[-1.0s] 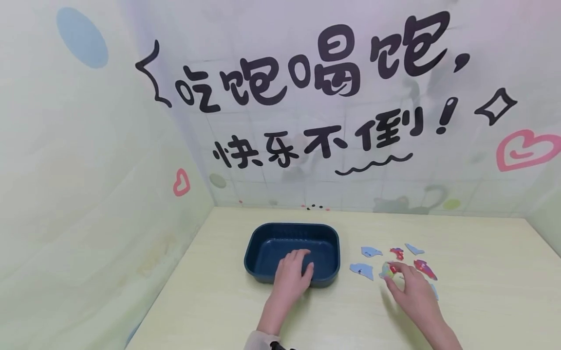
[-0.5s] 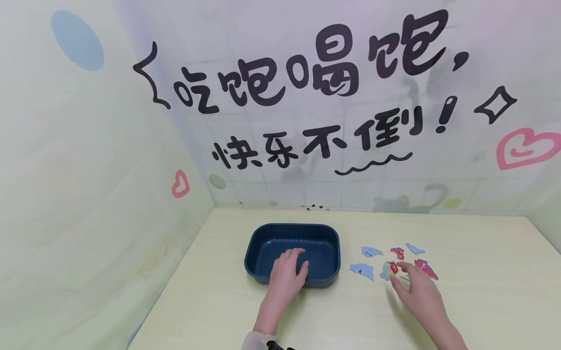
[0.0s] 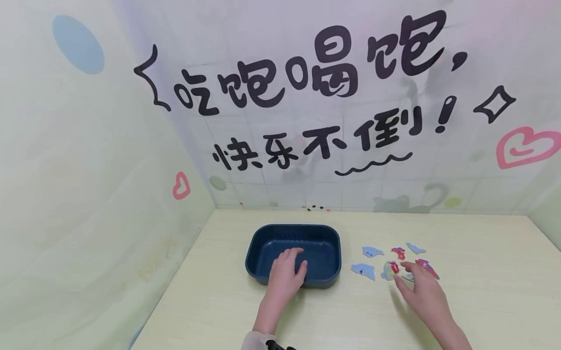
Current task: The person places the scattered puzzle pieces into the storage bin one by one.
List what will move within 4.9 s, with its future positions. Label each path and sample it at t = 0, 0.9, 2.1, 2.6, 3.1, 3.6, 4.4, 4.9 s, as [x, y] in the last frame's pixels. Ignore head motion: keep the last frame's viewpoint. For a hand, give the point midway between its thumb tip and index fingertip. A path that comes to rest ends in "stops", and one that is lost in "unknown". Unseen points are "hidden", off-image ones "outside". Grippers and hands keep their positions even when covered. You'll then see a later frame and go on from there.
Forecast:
blue and yellow puzzle piece: [408, 278] [408, 278] [408, 278] [408, 278] [408, 278] [408, 278] [417, 285] [417, 286]
left hand: [295, 254] [282, 252] [267, 247] [262, 246] [255, 245] [247, 246] [243, 248] [243, 252]
right hand: [387, 271] [395, 272] [410, 277] [414, 279] [415, 280] [415, 281] [414, 285] [413, 286]

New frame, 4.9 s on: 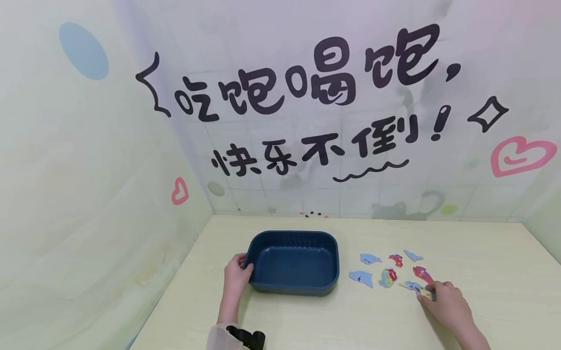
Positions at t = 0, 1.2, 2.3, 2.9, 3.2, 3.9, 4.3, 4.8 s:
blue and yellow puzzle piece: [417, 288] [415, 288] [410, 281] [405, 275] [400, 270] [383, 264] [371, 266] [362, 262]
right hand: [411, 292] [412, 292] [408, 292] [402, 284] [395, 274] [377, 267] [366, 266] [355, 262]

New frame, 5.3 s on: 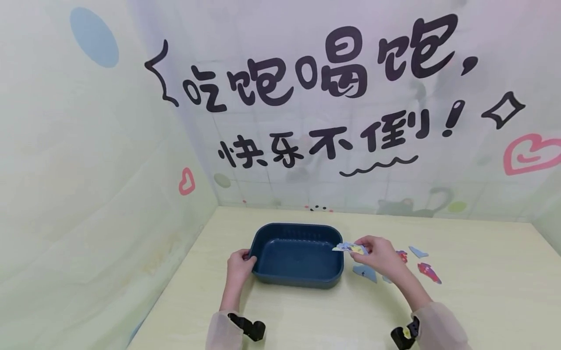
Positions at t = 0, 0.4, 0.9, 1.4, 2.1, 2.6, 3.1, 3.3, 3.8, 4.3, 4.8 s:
blue and yellow puzzle piece: [351, 248] [332, 243] [307, 241] [296, 237] [285, 238] [280, 241] [274, 245] [274, 245] [276, 249] [282, 251] [284, 250]
right hand: [344, 250] [327, 244] [301, 242] [289, 237] [279, 238] [280, 243] [276, 244] [275, 245] [273, 248] [277, 247] [287, 242]

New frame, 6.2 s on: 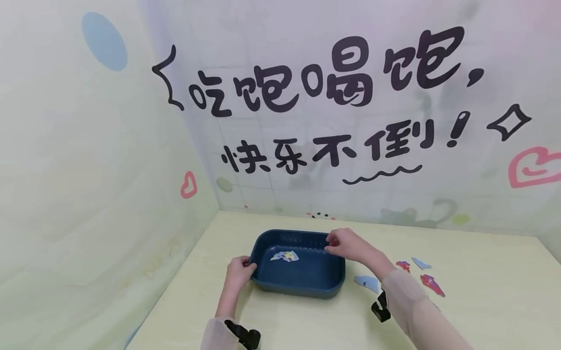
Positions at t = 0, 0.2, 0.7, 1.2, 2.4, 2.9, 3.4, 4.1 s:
right hand: [317, 245] [322, 245] [335, 247] [347, 252] [381, 270] [384, 278] [384, 282] [386, 285]

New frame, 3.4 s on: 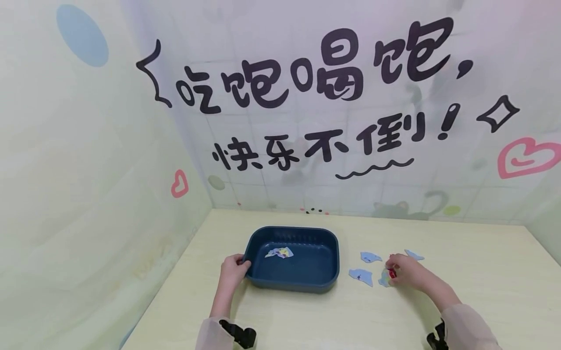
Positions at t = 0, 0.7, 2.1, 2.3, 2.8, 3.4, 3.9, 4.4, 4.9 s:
green and red puzzle piece: [387, 277] [387, 281] [389, 281] [389, 281] [392, 281] [387, 275] [374, 260] [353, 252] [334, 246]
right hand: [378, 276] [380, 279] [381, 277] [383, 278] [389, 279] [383, 272] [369, 258] [348, 250] [330, 243]

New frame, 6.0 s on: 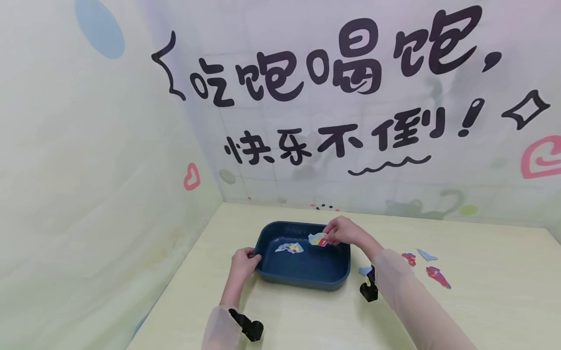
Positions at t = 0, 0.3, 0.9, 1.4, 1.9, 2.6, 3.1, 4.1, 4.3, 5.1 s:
right hand: [315, 236] [314, 237] [312, 242] [312, 246] [312, 245] [314, 237] [322, 237] [348, 240] [354, 242] [389, 252]

